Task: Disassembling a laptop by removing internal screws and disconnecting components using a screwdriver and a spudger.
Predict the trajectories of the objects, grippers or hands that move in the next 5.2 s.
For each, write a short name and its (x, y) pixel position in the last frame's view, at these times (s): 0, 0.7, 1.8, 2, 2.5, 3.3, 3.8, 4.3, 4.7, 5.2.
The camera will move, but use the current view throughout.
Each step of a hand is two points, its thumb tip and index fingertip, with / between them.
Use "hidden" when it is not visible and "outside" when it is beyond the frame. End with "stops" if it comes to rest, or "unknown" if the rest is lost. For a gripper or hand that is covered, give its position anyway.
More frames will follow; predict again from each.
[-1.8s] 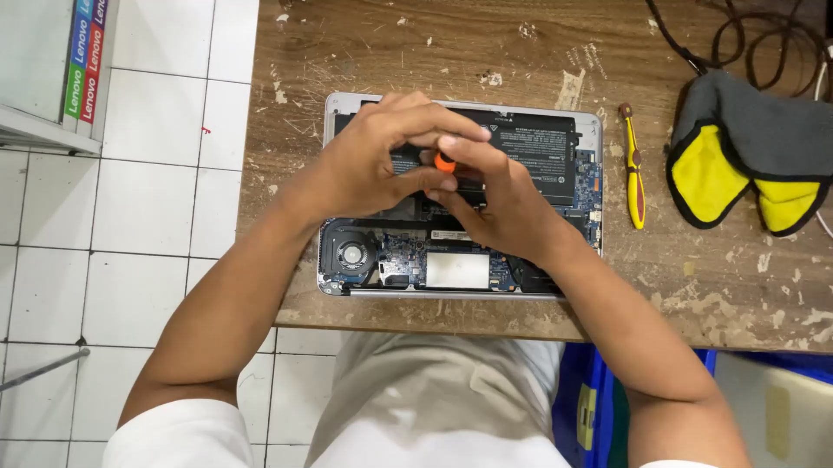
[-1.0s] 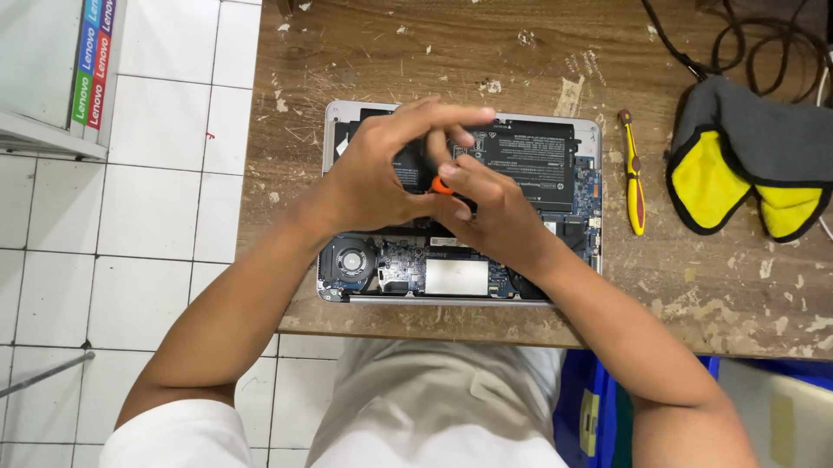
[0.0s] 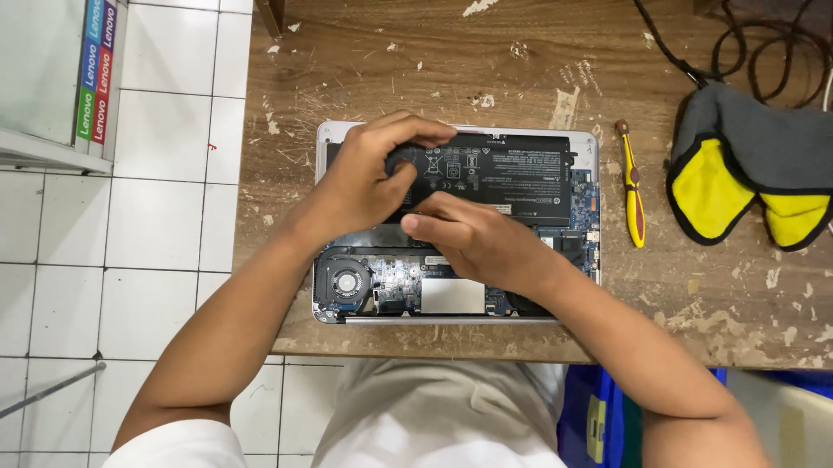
orange and black screwdriver: (494, 163) (578, 102) (554, 89) (564, 88) (593, 110) (611, 148) (610, 156) (613, 161) (640, 184) (601, 204)
left hand: (401, 162)/(452, 134) (466, 216)/(481, 187) (469, 220)/(485, 182) (469, 224)/(485, 181) (507, 170)/(509, 154) (518, 198)/(517, 204) (523, 201)/(523, 207) (529, 201)/(525, 211) (520, 230)/(530, 201) (512, 229)/(523, 221)
right hand: (427, 229)/(402, 226) (547, 121)/(619, 72) (555, 92)/(578, 85) (564, 91)/(592, 75) (594, 111)/(630, 73) (606, 150)/(663, 116) (601, 162)/(661, 119) (574, 186)/(661, 123) (601, 202)/(693, 151) (575, 217)/(646, 170)

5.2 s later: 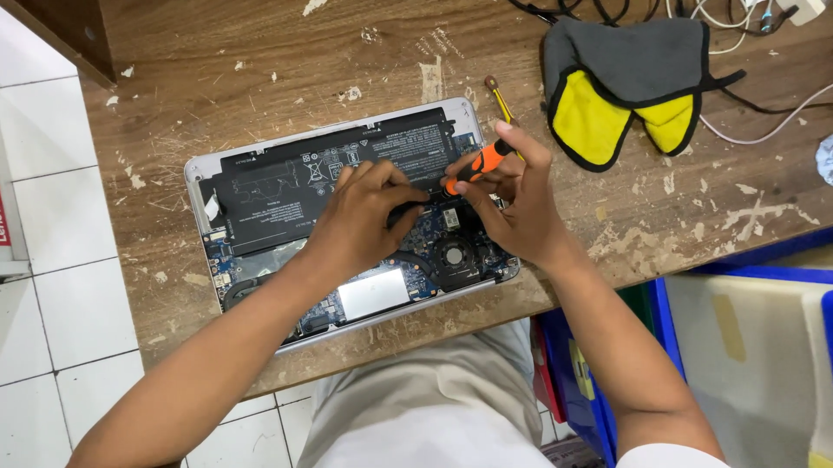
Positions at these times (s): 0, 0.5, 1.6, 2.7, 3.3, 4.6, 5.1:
orange and black screwdriver: (476, 166) (449, 199) (458, 184) (459, 189) (466, 182) (461, 190) (425, 192)
left hand: (414, 214)/(422, 203) (415, 214)/(419, 210) (417, 214)/(419, 204) (418, 215)/(421, 201) (420, 212)/(424, 198) (402, 200)/(408, 186) (348, 214)/(350, 213)
right hand: (462, 185)/(500, 122) (449, 207)/(450, 180) (439, 206)/(461, 155) (442, 204)/(463, 165) (452, 202)/(484, 153) (444, 205)/(462, 165) (411, 213)/(448, 151)

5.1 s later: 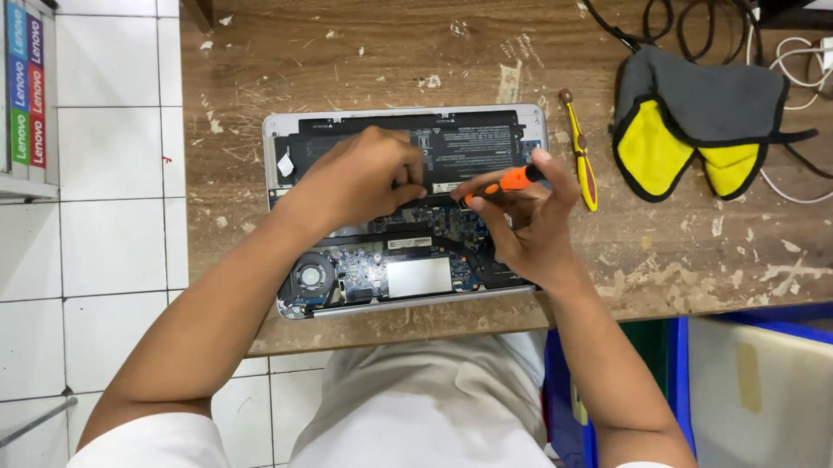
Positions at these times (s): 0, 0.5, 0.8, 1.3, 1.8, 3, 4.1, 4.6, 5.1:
orange and black screwdriver: (500, 185) (453, 187) (446, 194) (436, 196) (484, 173) (464, 172) (394, 190) (402, 185) (396, 188)
left hand: (410, 193)/(412, 192) (402, 203)/(408, 195) (403, 200)/(409, 192) (401, 203)/(410, 190) (403, 202)/(411, 191) (385, 199)/(415, 185) (361, 206)/(416, 177) stops
right hand: (476, 203)/(537, 149) (438, 202)/(472, 151) (435, 206)/(457, 161) (424, 207)/(439, 173) (456, 186)/(524, 132) (442, 190)/(489, 145) (386, 208)/(401, 162) (392, 202)/(410, 151) (388, 204)/(403, 154)

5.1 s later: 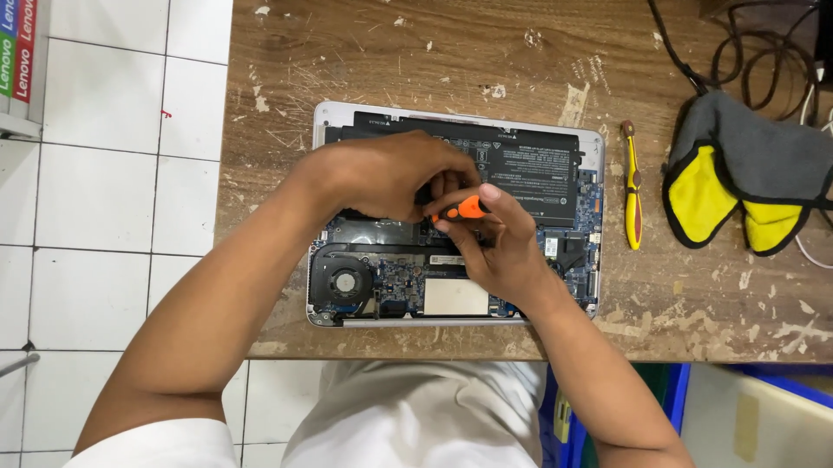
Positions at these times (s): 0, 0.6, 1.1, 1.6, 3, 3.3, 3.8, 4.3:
orange and black screwdriver: (463, 209) (456, 205) (439, 223) (504, 184) (572, 96) (572, 102) stops
left hand: (412, 219)/(473, 195) (404, 219)/(455, 200) (403, 217)/(464, 194) (438, 110)/(454, 79) (485, 92)/(477, 47) (478, 122)/(471, 95) (482, 104)/(488, 71) (483, 94)/(481, 94)
right hand: (445, 222)/(485, 178) (443, 220)/(485, 178) (429, 234)/(439, 210) (472, 203)/(550, 162) (539, 102)/(569, 88) (540, 107)/(569, 92) stops

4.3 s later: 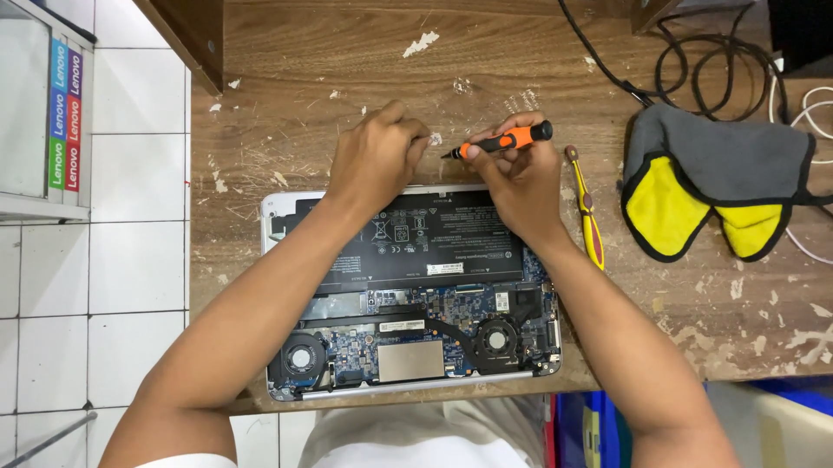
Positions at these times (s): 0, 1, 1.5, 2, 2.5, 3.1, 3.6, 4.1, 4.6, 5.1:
orange and black screwdriver: (501, 142) (529, 142) (530, 142) (526, 146) (527, 145) (519, 150) (516, 156) (510, 157) (502, 161) (493, 165)
left hand: (423, 142)/(421, 142) (457, 175)/(458, 156) (455, 174)/(456, 147) (453, 174)/(440, 119) (454, 176)/(444, 120) (460, 177)/(452, 127) (425, 205)/(433, 181) (428, 208)/(435, 192) stops
right hand: (469, 149)/(497, 134) (509, 145)/(569, 106) (503, 149)/(587, 101) (501, 153)/(576, 107) (500, 153)/(581, 102) (486, 161)/(566, 105) (484, 163)/(565, 103) (478, 170)/(559, 110) (473, 180)/(545, 121) (470, 184)/(528, 133)

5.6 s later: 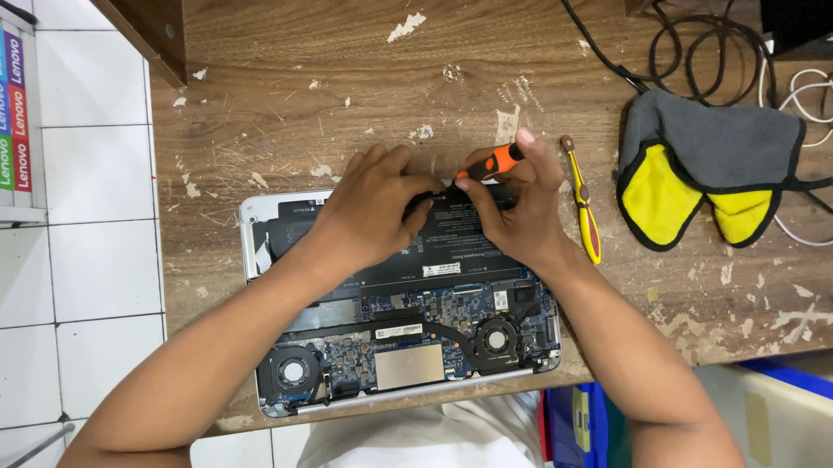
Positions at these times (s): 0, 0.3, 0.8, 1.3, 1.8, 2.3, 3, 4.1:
orange and black screwdriver: (491, 165) (489, 166) (489, 166) (484, 168) (471, 176) (465, 177) (466, 171) (459, 181)
right hand: (467, 179)/(524, 130) (465, 182)/(519, 134) (466, 182)/(519, 134) (463, 183)/(516, 136) (452, 189)/(477, 145) (450, 191)/(467, 157) (455, 189)/(472, 141) (448, 192)/(447, 150)

